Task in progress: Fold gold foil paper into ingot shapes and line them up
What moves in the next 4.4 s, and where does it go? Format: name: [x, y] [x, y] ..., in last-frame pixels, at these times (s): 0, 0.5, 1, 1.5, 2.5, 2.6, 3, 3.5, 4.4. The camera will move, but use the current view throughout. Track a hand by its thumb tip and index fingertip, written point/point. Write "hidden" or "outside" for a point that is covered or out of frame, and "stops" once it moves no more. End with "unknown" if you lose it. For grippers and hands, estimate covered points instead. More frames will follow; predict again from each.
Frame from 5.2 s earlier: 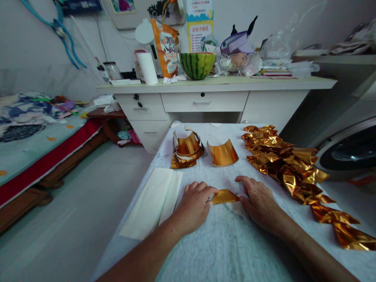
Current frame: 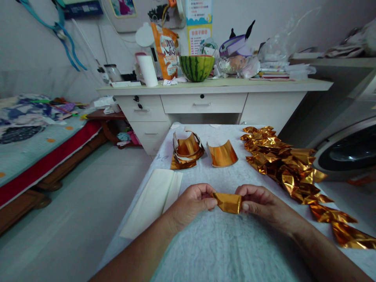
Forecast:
gold foil paper ingot: [228, 203] [227, 204] [229, 207] [228, 205] [228, 206] [228, 204] [227, 198] [228, 198] [222, 198]
left hand: [220, 203]/[216, 200] [219, 202]/[215, 201] [222, 205]/[216, 203] [222, 203]/[216, 202] [223, 202]/[217, 200] [223, 201]/[216, 198] [216, 202]/[216, 203] [221, 211]/[224, 199] [213, 194]/[216, 197]
right hand: [242, 206]/[241, 207] [241, 206]/[242, 210] [242, 209]/[244, 209] [240, 203]/[242, 208] [237, 203]/[237, 203] [236, 201]/[238, 202] [240, 189]/[237, 192] [234, 190]/[235, 193] [231, 197]/[231, 198]

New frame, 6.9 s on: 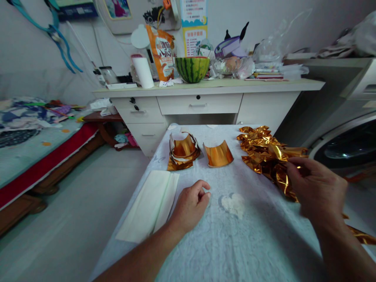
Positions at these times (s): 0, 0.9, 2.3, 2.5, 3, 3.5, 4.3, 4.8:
gold foil paper ingot: [278, 153] [304, 153] hidden hidden hidden hidden hidden hidden
gold foil sheet with white back: [218, 155] [218, 155] [218, 155] [219, 154] [224, 149] [233, 153] [228, 183] [226, 184]
left hand: [208, 195]/[211, 193] [208, 196]/[212, 196] [205, 195]/[209, 195] [205, 195]/[209, 195] [205, 196]/[209, 196] [208, 194]/[210, 194] [214, 201]/[211, 180] [215, 199]/[212, 176]
right hand: [290, 164]/[288, 161] [305, 163]/[316, 161] [229, 156]/[235, 159] [233, 156]/[236, 161] [241, 153]/[239, 157] [250, 151]/[248, 151] [246, 182]/[243, 178] [247, 190]/[241, 184]

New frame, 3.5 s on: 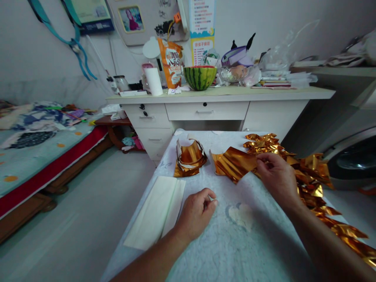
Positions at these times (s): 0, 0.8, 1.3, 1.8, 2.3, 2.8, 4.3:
gold foil sheet with white back: [241, 163] [237, 195] [235, 196] [226, 208] [224, 211] [224, 208] [224, 206]
left hand: [215, 203]/[216, 203] [222, 211]/[217, 189] [223, 209]/[219, 184] [213, 196]/[216, 198] [208, 209]/[217, 205] [211, 207]/[212, 198] [212, 211]/[217, 216]
right hand: [258, 161]/[256, 160] [254, 193]/[251, 189] [256, 202]/[250, 196] [246, 220]/[238, 219] [236, 207]/[232, 207] [237, 205]/[233, 190] [238, 203]/[238, 207]

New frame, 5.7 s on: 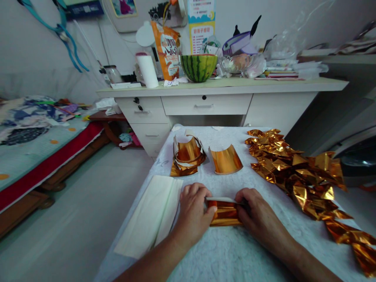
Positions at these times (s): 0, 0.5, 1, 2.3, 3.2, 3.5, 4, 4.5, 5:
left hand: [210, 207]/[212, 201] [215, 205]/[217, 204] [214, 202]/[216, 203] [213, 202]/[216, 203] [214, 204]/[218, 208] [211, 205]/[219, 207] [217, 220]/[218, 210] [211, 227]/[219, 209] [209, 228]/[218, 210]
right hand: [243, 208]/[238, 206] [241, 203]/[243, 209] [240, 202]/[243, 208] [239, 203]/[242, 208] [239, 202]/[239, 200] [236, 200]/[232, 209] [226, 213]/[230, 209] [215, 222]/[229, 209] [232, 222]/[235, 200]

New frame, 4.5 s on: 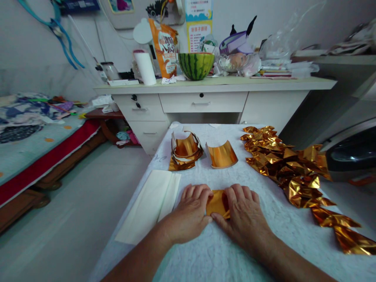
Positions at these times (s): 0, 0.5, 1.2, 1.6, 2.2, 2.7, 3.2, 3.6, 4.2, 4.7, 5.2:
gold foil sheet with white back: [219, 204] [224, 204] [225, 205] [223, 204] [222, 199] [232, 192] [223, 197] [223, 194] [220, 191] stops
left hand: [208, 216]/[215, 200] [206, 217]/[214, 201] [206, 219]/[215, 200] [214, 225]/[217, 204] [219, 211]/[218, 218] [209, 206]/[208, 214] [218, 206]/[215, 213] [210, 202]/[215, 207] [212, 203]/[213, 208] [211, 204]/[213, 209] [209, 199]/[209, 204]
right hand: [212, 212]/[225, 201] [228, 212]/[231, 192] [250, 211]/[240, 186] [238, 221]/[233, 216] [226, 214]/[225, 217] [234, 205]/[234, 211] [230, 208]/[230, 212] [242, 199]/[236, 202] [240, 200]/[233, 204] [235, 202]/[233, 208] [234, 197]/[233, 204]

